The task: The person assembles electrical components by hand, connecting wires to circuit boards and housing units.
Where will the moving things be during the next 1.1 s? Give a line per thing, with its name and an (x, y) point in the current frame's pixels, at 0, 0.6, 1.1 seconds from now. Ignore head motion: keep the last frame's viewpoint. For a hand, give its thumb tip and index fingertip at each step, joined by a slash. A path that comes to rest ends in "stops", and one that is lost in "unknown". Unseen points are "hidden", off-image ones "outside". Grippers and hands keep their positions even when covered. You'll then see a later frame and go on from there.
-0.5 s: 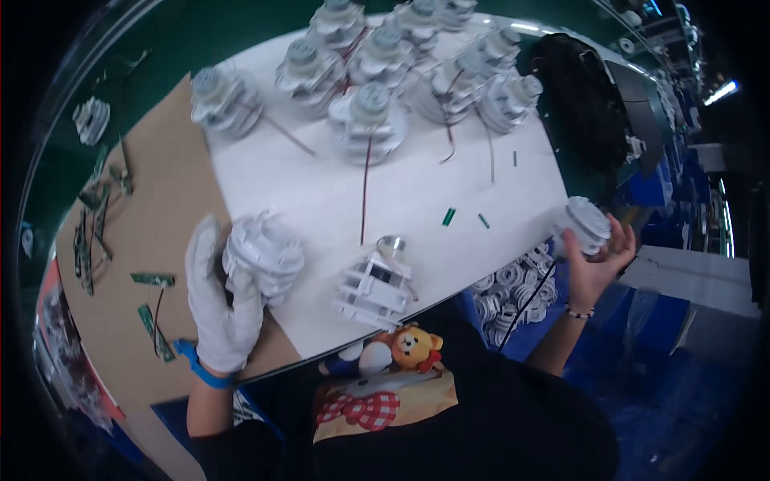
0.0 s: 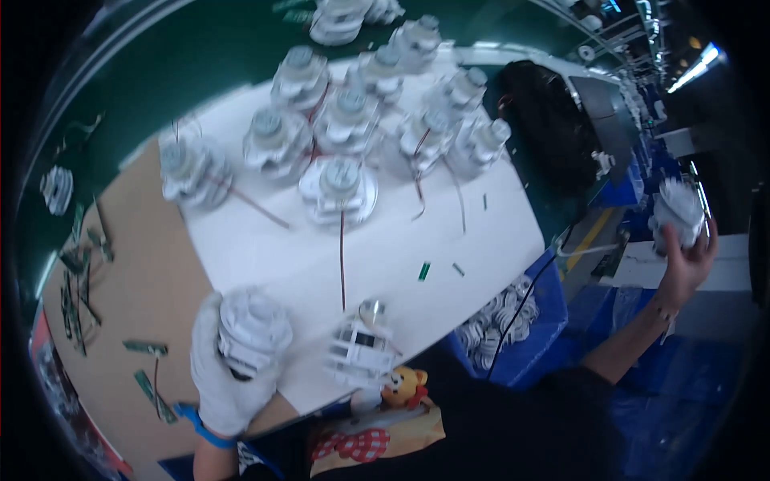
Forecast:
white round plastic motor housing: (677, 214) (537, 70) (399, 12)
right hand: (670, 222)/(704, 213) (421, 20)/(409, 18) (364, 19)/outside

